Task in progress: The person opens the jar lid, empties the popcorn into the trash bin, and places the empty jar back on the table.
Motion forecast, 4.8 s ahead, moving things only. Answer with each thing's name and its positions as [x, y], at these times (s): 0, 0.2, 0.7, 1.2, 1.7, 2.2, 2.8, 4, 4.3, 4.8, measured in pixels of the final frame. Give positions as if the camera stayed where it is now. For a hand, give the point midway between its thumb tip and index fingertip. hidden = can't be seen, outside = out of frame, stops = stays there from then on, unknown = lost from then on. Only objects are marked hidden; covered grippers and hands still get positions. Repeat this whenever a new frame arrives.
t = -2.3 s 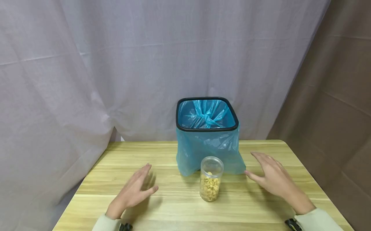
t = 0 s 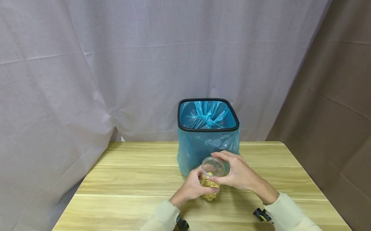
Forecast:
clear plastic jar: [210, 181] [209, 181] [202, 181] [195, 181] [192, 181] [191, 182] [189, 185] stops
clear round jar lid: [213, 166] [213, 167] [209, 169] [208, 171] [207, 172] [206, 174] [204, 178] stops
yellow popcorn: [209, 185] [207, 184] [199, 185] [191, 185] [190, 183] [189, 184] [186, 187] stops
left hand: [221, 180] [221, 177] [215, 180] [208, 182] [204, 180] [204, 181] [201, 185] stops
right hand: [216, 166] [215, 166] [212, 169] [210, 171] [210, 172] [209, 175] [208, 177] [209, 175] [207, 173] [206, 176]

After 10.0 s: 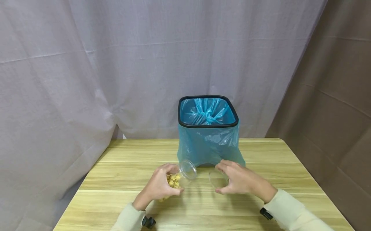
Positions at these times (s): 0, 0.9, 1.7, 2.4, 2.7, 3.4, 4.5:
clear plastic jar: [176, 180] [172, 180] [158, 173] [150, 146] [153, 132] [163, 114] [165, 102]
clear round jar lid: [219, 178] [220, 194] stops
yellow popcorn: [174, 181] [171, 182] [156, 175] [147, 148] [150, 135] [162, 119] [175, 107]
left hand: [189, 179] [186, 180] [172, 172] [163, 147] [164, 134] [171, 116] [178, 104]
right hand: [221, 180] [224, 192] [225, 163] [236, 119] [233, 114] unknown

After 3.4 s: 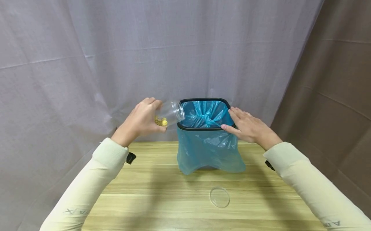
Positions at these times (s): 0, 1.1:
clear plastic jar: [162, 116] [164, 105]
yellow popcorn: [161, 121] [174, 109]
left hand: [170, 118] [177, 107]

